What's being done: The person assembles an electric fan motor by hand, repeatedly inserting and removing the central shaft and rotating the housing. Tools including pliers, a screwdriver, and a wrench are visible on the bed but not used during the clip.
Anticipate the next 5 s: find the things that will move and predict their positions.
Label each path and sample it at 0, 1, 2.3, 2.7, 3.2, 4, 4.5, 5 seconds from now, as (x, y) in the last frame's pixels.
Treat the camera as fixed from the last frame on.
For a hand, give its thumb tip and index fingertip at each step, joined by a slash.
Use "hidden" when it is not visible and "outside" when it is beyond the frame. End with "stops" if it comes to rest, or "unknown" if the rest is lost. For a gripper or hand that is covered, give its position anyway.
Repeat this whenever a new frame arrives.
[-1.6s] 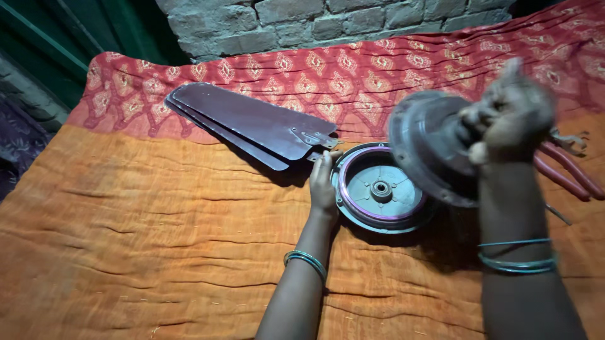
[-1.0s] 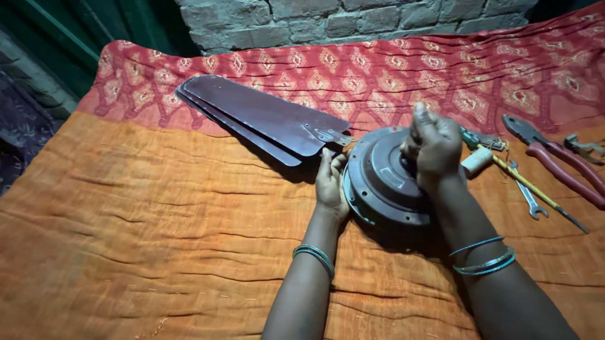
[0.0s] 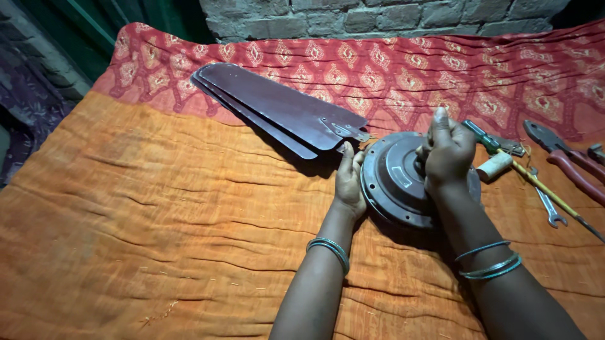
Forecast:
dark motor housing cover with shaft: (410, 178) (413, 184) (409, 181) (414, 185) (411, 186) (410, 186) (409, 186) (443, 167)
right hand: (442, 110)/(434, 142) (417, 178)/(401, 163) (413, 157)/(412, 147) (419, 175)/(415, 164) (401, 141)/(413, 164) (406, 137)/(427, 163) (408, 127)/(422, 156) (475, 93)/(479, 134)

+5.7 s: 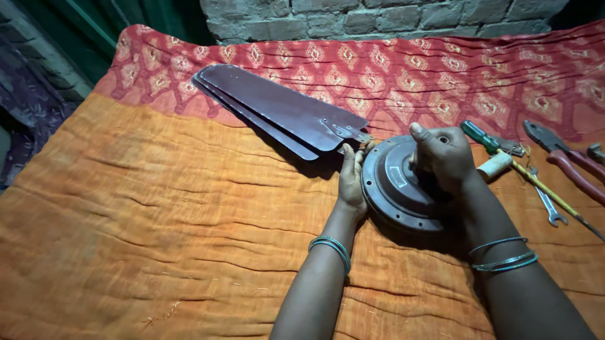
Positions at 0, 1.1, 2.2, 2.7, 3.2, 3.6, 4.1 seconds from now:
left hand: (342, 147)/(376, 144) (342, 147)/(372, 144) (343, 150)/(375, 149) (341, 149)/(371, 146) (357, 153)/(368, 148) (363, 159)/(368, 148) (340, 152)/(361, 149)
right hand: (416, 126)/(425, 157) (414, 128)/(422, 157) (399, 146)/(416, 168) (409, 139)/(417, 165) (458, 123)/(447, 142) (451, 161)/(444, 154) (426, 196)/(407, 178)

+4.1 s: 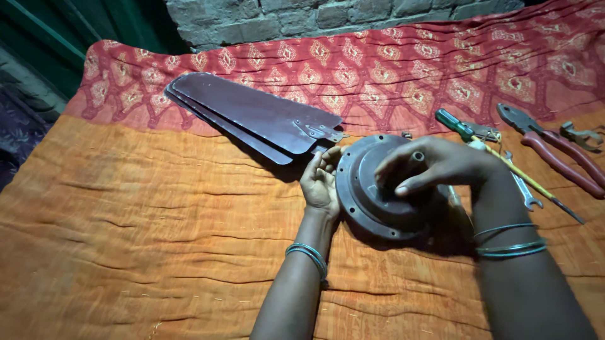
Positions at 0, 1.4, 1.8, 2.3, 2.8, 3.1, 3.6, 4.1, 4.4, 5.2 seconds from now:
dark motor housing cover with shaft: (389, 185) (387, 175) (381, 179) (374, 163) (378, 178) (377, 177) (379, 182) (388, 176) (389, 175) (392, 166)
motor housing base with purple ring: hidden hidden hidden hidden hidden hidden hidden (361, 181) (363, 178) (383, 183)
left hand: (315, 155)/(336, 149) (321, 143)/(347, 133) (340, 194)/(351, 146) (333, 202)/(334, 135) (321, 158)/(337, 153) (322, 146)/(359, 139) (318, 144)/(347, 132) (335, 145)/(344, 122) (340, 147)/(343, 118) (410, 145)/(376, 110)
right hand: (398, 195)/(379, 177) (428, 99)/(430, 136) (393, 118)/(395, 150) (387, 131)/(390, 160) (400, 114)/(405, 148) (410, 107)/(414, 142) (425, 100)/(426, 133) (444, 96)/(439, 125) (449, 96)/(442, 124) (426, 119)/(424, 137)

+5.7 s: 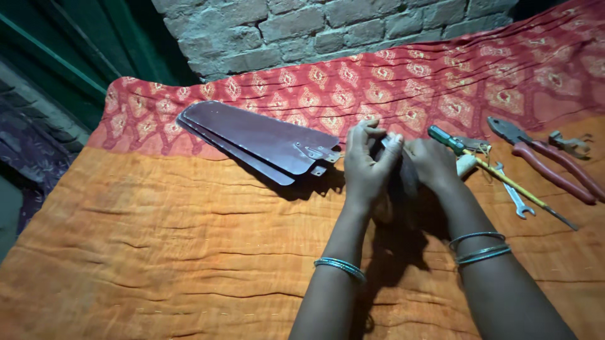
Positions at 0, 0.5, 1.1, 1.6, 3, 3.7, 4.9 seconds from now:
dark motor housing cover with shaft: (403, 179) (419, 191) (410, 187) (416, 196) (379, 200) (356, 207) (364, 198)
motor housing base with purple ring: (383, 200) (399, 210) (401, 207) (412, 218) hidden hidden hidden
left hand: (398, 139)/(381, 133) (422, 150)/(407, 150) (411, 145)/(400, 148) (424, 158)/(412, 156) (316, 167)/(351, 155) unknown
right hand: (399, 141)/(408, 151) (408, 150)/(412, 155) (398, 149)/(401, 155) (394, 153)/(399, 160) (408, 120)/(406, 156) (402, 126)/(400, 164) (394, 133)/(396, 167)

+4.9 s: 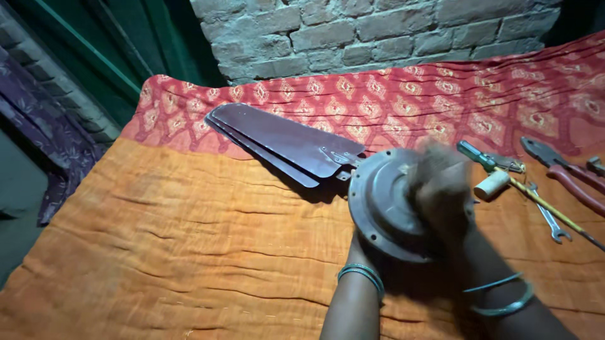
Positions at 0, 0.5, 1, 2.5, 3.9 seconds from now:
dark motor housing cover with shaft: (401, 203) (408, 197) (421, 196) (404, 204) (425, 192)
right hand: (437, 141)/(437, 174) (466, 132)/(460, 166) (493, 121)/(481, 155) (450, 132)/(449, 170) (452, 139)/(463, 169)

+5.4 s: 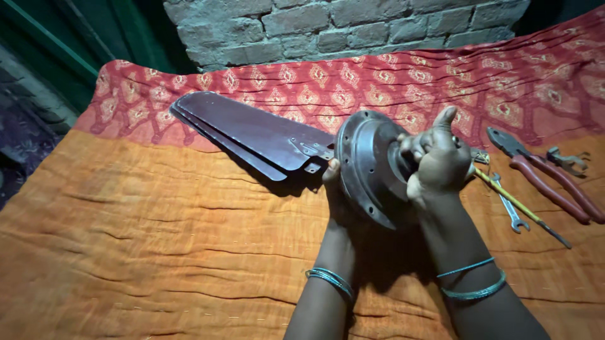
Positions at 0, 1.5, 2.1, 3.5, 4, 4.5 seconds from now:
dark motor housing cover with shaft: (380, 168) (430, 159) (450, 152) (428, 167) (412, 189) (407, 191)
motor housing base with purple ring: hidden (399, 191) (387, 189) (374, 228) (374, 228) (358, 219)
right hand: (450, 110)/(432, 150) (513, 86)/(502, 135) (542, 87)/(527, 136) (486, 94)/(480, 143) (432, 124)/(435, 162) (416, 131)/(422, 165)

